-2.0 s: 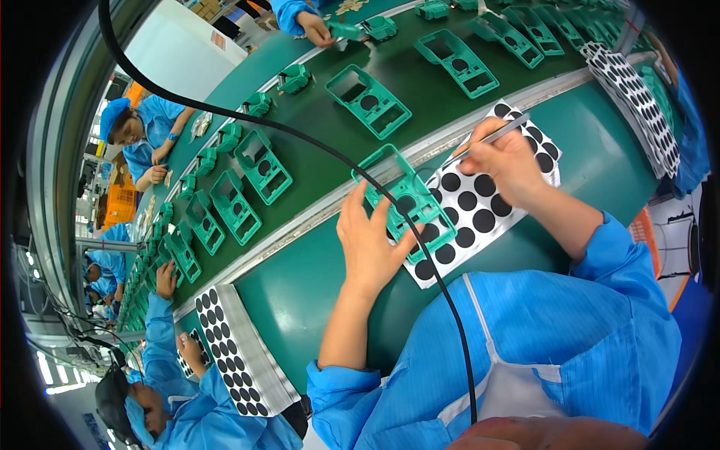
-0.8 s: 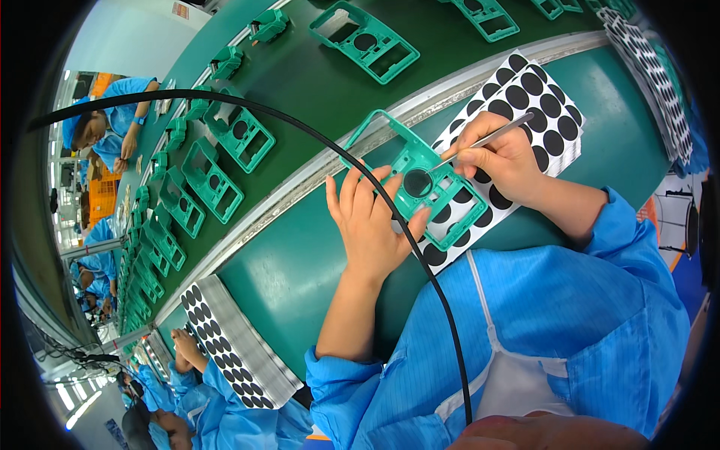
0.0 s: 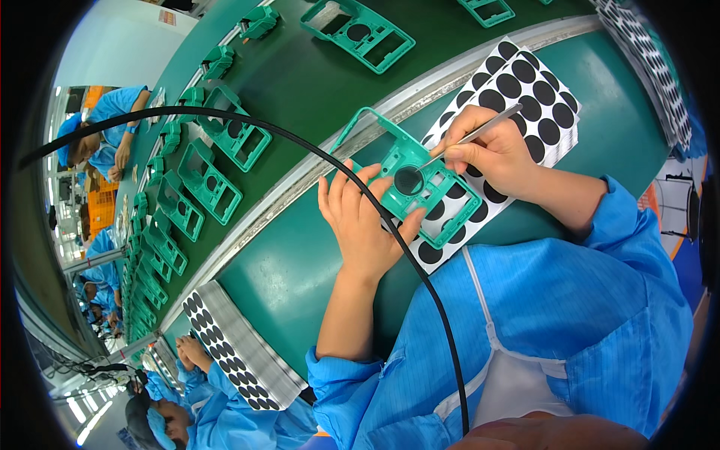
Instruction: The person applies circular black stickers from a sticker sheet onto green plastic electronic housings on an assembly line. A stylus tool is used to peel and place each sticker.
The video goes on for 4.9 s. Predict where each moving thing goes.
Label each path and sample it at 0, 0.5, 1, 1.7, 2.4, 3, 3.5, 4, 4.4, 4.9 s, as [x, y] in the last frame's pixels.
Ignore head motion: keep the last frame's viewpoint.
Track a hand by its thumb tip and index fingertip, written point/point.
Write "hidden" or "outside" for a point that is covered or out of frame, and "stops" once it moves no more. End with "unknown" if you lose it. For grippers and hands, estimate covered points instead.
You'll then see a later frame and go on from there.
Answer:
metal tweezers: [472, 135] [474, 131] [476, 131] [479, 131] [481, 130] [482, 131] [495, 169] [490, 175] [498, 122] [533, 81]
green plastic housing: [406, 178] [410, 171] [413, 168] [417, 166] [419, 165] [421, 162] [423, 161] [421, 159] [422, 156] [355, 39]
round black sticker: [408, 180] [416, 169] [418, 164] [421, 163] [424, 159] [427, 157] [428, 161] [428, 159] [419, 162] [344, 51]
left hand: [415, 209]/[391, 177] [419, 211]/[407, 192] [421, 211]/[414, 190] [424, 212]/[423, 186] [428, 210]/[426, 181] [430, 207]/[429, 176] [432, 204]/[432, 175] [430, 203]/[419, 163] [381, 172]/[377, 174] [355, 87]/[331, 67]
right hand: [447, 150]/[450, 149] [448, 147]/[453, 147] [449, 147]/[454, 148] [453, 147]/[455, 146] [454, 147]/[459, 145] [457, 146]/[461, 147] [465, 168]/[465, 164] [463, 168]/[458, 167] [473, 126]/[468, 113] [515, 84]/[511, 81]

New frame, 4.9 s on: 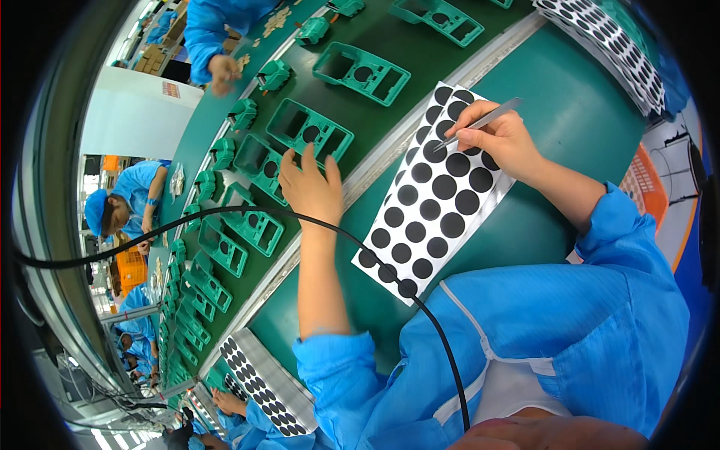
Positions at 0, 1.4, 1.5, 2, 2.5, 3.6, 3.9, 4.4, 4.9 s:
metal tweezers: [479, 124] [488, 135] [486, 135] [469, 129] [423, 175] [413, 203] [410, 207] [404, 212] [402, 220]
green plastic housing: [309, 133] [322, 142] stops
green plastic housing: [252, 219] [252, 219] [252, 219] [299, 218] [365, 238] [356, 241] [357, 242] [355, 243] [350, 249]
round black sticker: [435, 152] [453, 185] [450, 183] [425, 157] [372, 221] [365, 237] [363, 240] stops
left hand: [329, 162]/[306, 146] [417, 207]/[381, 184] [321, 206]/[297, 202] [314, 230]/[288, 210] [392, 251]/[356, 229] [388, 258]/[355, 241] [385, 260]/[360, 243] [384, 265]/[371, 250] [383, 268]/[371, 250]
right hand: [461, 133]/[458, 129] [479, 137]/[483, 135] [477, 137]/[481, 136] [456, 135]/[459, 133] [407, 184]/[407, 181] [398, 212]/[395, 215] [394, 216]/[390, 220] [388, 222]/[386, 224] [385, 230]/[384, 230]

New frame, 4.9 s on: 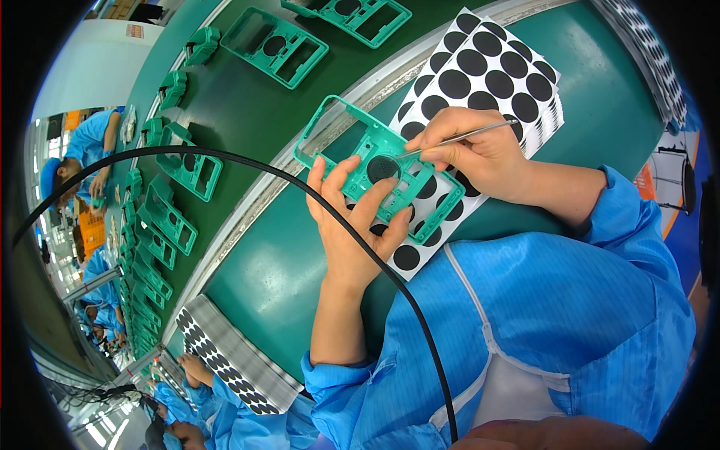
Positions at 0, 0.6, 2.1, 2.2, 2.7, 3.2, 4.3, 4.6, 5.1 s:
metal tweezers: [456, 139] [448, 145] [444, 172] [447, 173] [445, 181] [450, 200] [431, 241] [428, 238] [431, 226]
green plastic housing: [380, 170] [372, 178] [359, 188] [357, 189] [350, 195] [343, 200] [330, 215] [328, 219] [323, 229]
round black sticker: [382, 170] [374, 179] [360, 192] [363, 189] [356, 194] [350, 199] [338, 213] [335, 216] [330, 227]
left hand: [402, 211]/[390, 183] [398, 217]/[390, 182] [391, 221]/[382, 185] [391, 221]/[381, 186] [389, 223]/[378, 186] [384, 225]/[375, 188] [380, 234]/[367, 199] [378, 234]/[365, 201] [380, 243]/[362, 207]
right hand: [426, 152]/[424, 151] [418, 157]/[418, 157] [412, 181]/[411, 178] [413, 181]/[411, 179] [409, 182]/[402, 183] [411, 194]/[402, 195] [402, 230]/[386, 218] [402, 223]/[386, 217] [391, 211]/[376, 218]

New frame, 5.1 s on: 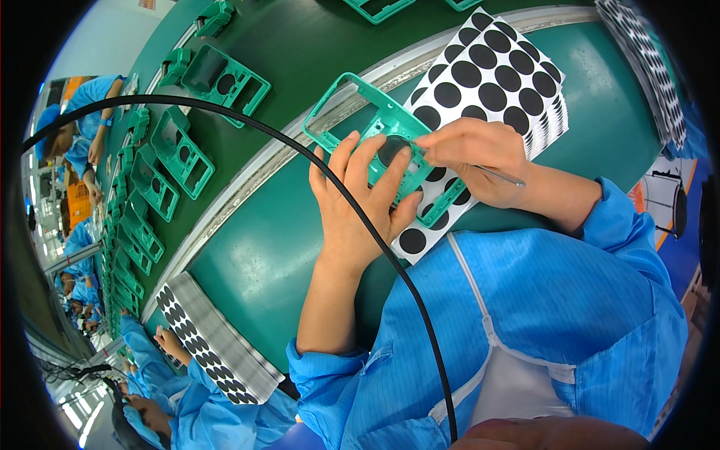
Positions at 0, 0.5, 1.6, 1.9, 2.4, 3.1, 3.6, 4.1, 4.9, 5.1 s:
metal tweezers: [478, 168] [474, 186] [476, 202] [494, 172] [527, 121] [535, 113] [526, 124] [517, 130] [528, 105] [530, 103]
green plastic housing: [388, 151] [385, 155] [382, 169] [368, 147] outside [325, 2] stops
green plastic housing: [182, 154] [182, 154] [182, 154] [182, 154] [182, 154] [182, 154] [182, 154] [182, 154] [205, 121] [229, 126]
round black sticker: [394, 152] [391, 157] [387, 172] [372, 149] outside [327, 2] stops
round black sticker: hidden hidden hidden hidden hidden [494, 204] [494, 204] [466, 209] [452, 145] [451, 143]
left hand: [415, 197]/[406, 156] [410, 202]/[402, 158] [380, 196]/[330, 157] [316, 137]/[310, 129] [311, 58]/[287, 29] [453, 237]/[456, 180] [452, 234]/[458, 188] [441, 231]/[432, 184] [203, 157]/[190, 130] [233, 170]/[214, 143]
right hand: [440, 156]/[432, 155] [436, 165]/[430, 165] [446, 189]/[436, 190] [449, 170]/[455, 160] [499, 114]/[484, 100] [507, 131]/[505, 123] [497, 153]/[502, 152] [491, 156]/[494, 150] [512, 105]/[516, 100] [516, 102]/[518, 97]

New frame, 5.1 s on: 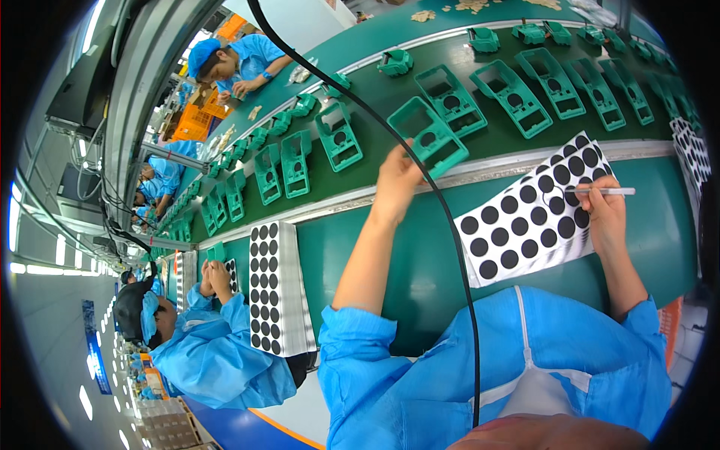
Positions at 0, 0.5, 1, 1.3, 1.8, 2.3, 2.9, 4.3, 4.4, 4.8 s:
metal tweezers: [599, 191] [578, 192] [540, 203] [538, 206] [535, 207] stops
green plastic housing: [428, 137] [486, 209] [483, 207] stops
round black sticker: [554, 199] [522, 197] [486, 206] stops
left hand: [424, 163]/[411, 142] [478, 242]/[465, 198] [482, 243]/[468, 200] [480, 241]/[469, 198] [480, 241]/[468, 203] [479, 243]/[468, 209] [480, 242]/[468, 205] [483, 242]/[478, 222] stops
right hand: [591, 189]/[593, 186] [563, 191]/[566, 188] [522, 204]/[520, 201] [518, 207]/[517, 204] [518, 209]/[516, 204] [517, 210]/[516, 205] [515, 209]/[515, 205] [511, 210]/[510, 207] stops

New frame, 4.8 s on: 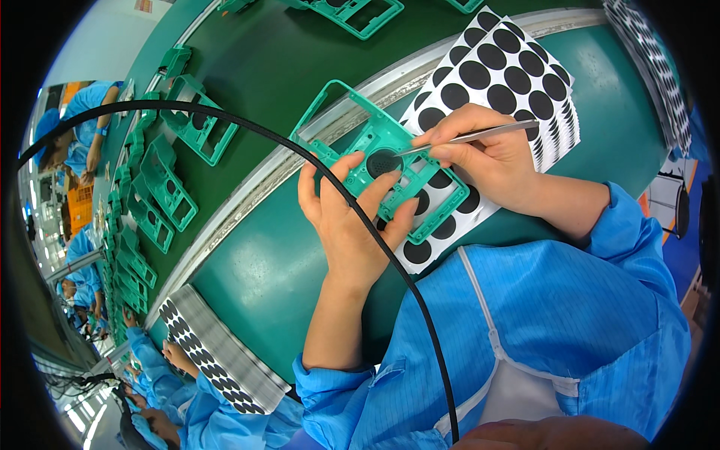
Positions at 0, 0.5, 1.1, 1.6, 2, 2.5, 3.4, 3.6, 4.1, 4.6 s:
metal tweezers: [469, 138] [467, 138] [466, 136] [468, 134] [475, 144] [474, 170] [458, 179] [450, 186] [465, 118] [468, 87]
green plastic housing: [381, 162] [376, 161] [379, 159] [385, 153] [380, 156] [374, 158] [519, 99] hidden [659, 116] outside
round black sticker: [384, 164] [381, 163] [384, 160] [387, 157] [383, 157] [378, 159] [523, 102] hidden [662, 120] outside
left hand: [408, 204]/[395, 179] [404, 201]/[393, 173] [406, 199]/[396, 166] [410, 199]/[397, 164] [411, 199]/[397, 162] [412, 198]/[396, 161] [407, 201]/[355, 152] [400, 200]/[349, 149] [348, 165]/[307, 140] [281, 49]/[254, 37]
right hand: [434, 150]/[431, 145] [435, 149]/[429, 144] [434, 145]/[428, 142] [436, 143]/[429, 140] [440, 152]/[437, 147] [438, 161]/[430, 162] [430, 178]/[424, 176] [424, 181]/[416, 184] [431, 127]/[423, 117] [445, 84]/[436, 82]

